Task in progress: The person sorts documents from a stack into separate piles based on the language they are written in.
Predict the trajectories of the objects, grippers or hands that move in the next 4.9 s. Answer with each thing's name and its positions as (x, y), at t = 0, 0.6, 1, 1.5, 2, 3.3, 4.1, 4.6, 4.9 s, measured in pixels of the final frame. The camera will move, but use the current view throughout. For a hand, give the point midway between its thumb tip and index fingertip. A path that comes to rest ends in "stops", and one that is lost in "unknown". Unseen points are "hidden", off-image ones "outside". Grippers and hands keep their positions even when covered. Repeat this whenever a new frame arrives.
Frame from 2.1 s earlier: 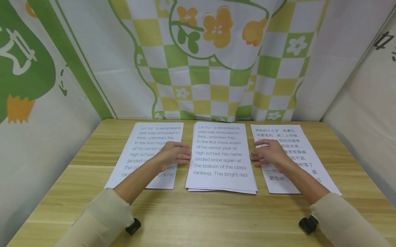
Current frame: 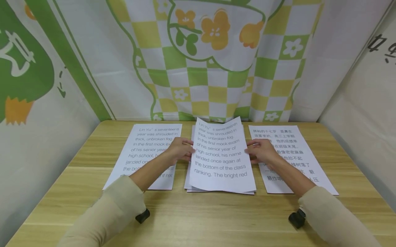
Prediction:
white sheet with English text: (221, 154) (217, 153) (207, 150) (192, 149) (178, 148) (149, 151) (147, 153) stops
left hand: (189, 147) (184, 146) (175, 144) (160, 142) (148, 141) (119, 141) (118, 145) (125, 143) (144, 142)
right hand: (239, 147) (237, 145) (228, 143) (215, 142) (202, 143) (175, 148) (172, 148) (179, 146) (195, 144)

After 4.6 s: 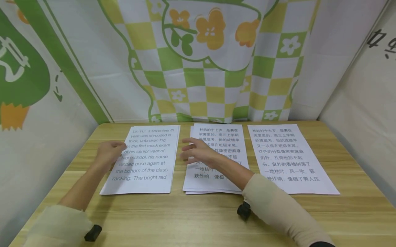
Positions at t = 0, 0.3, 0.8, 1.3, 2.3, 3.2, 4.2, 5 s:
white sheet with Chinese text: (218, 156) (218, 156) (218, 156) (218, 156) (218, 156) (218, 155) (217, 146) (240, 143)
left hand: (123, 145) (142, 144) (167, 148) (176, 148) (181, 149) (184, 147) (187, 149) (206, 144)
right hand: (177, 148) (193, 146) (229, 142) (243, 143) (242, 144) (242, 145) (242, 146) (260, 139)

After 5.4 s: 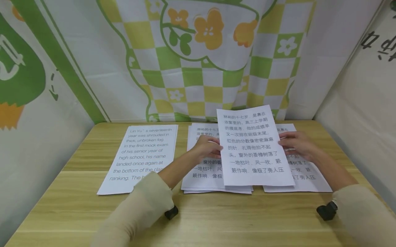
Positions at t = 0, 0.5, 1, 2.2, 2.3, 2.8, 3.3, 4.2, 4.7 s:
white sheet with Chinese text: (251, 144) (266, 148) (280, 151) (285, 155) stops
left hand: (217, 145) (232, 149) (245, 151) (250, 156) (250, 156) (240, 153) (214, 149) (183, 144) (181, 143)
right hand: (269, 139) (281, 141) (294, 144) (303, 149) (303, 149) (289, 141) (256, 145) (241, 146) (242, 144)

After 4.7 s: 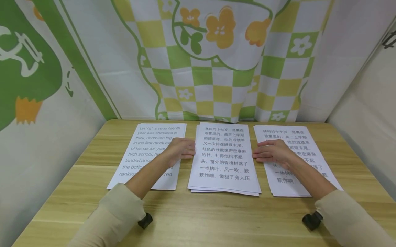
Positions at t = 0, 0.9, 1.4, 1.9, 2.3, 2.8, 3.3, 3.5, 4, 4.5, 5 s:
white sheet with Chinese text: (223, 156) (223, 156) (224, 155) (225, 156) (225, 154) (226, 150) (227, 149) (227, 151) (231, 153) (241, 152) (253, 155)
left hand: (189, 142) (188, 142) (189, 142) (189, 143) (190, 143) (189, 143) (191, 143) (193, 146) (196, 146) (205, 147) (217, 147)
right hand: (250, 146) (250, 145) (248, 146) (245, 145) (243, 145) (243, 145) (244, 146) (245, 147) (250, 147) (260, 146) (272, 148)

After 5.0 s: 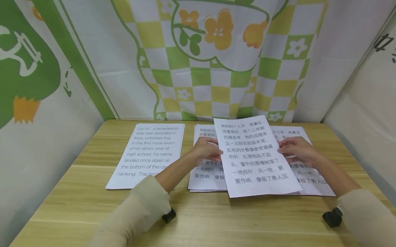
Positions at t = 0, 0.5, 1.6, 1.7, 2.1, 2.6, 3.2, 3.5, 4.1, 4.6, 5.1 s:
white sheet with Chinese text: (251, 154) (265, 154) (285, 153) (286, 153) (291, 153) (295, 155) stops
left hand: (215, 147) (227, 148) (246, 150) (247, 149) (252, 149) (254, 156) (254, 156) (252, 157) (222, 149) (202, 146) (185, 143)
right hand: (269, 148) (282, 148) (303, 149) (304, 149) (308, 149) (311, 149) (310, 152) (312, 153) (281, 147) (254, 149) (248, 147)

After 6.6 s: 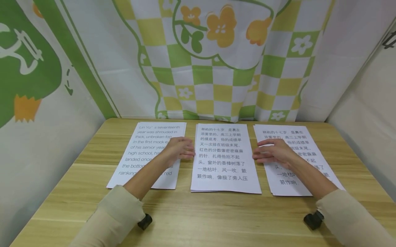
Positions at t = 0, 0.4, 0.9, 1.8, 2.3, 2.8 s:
left hand: (187, 141) (186, 142) (186, 142) (187, 142) (189, 143) (193, 147)
right hand: (251, 146) (251, 146) (251, 145) (242, 149) stops

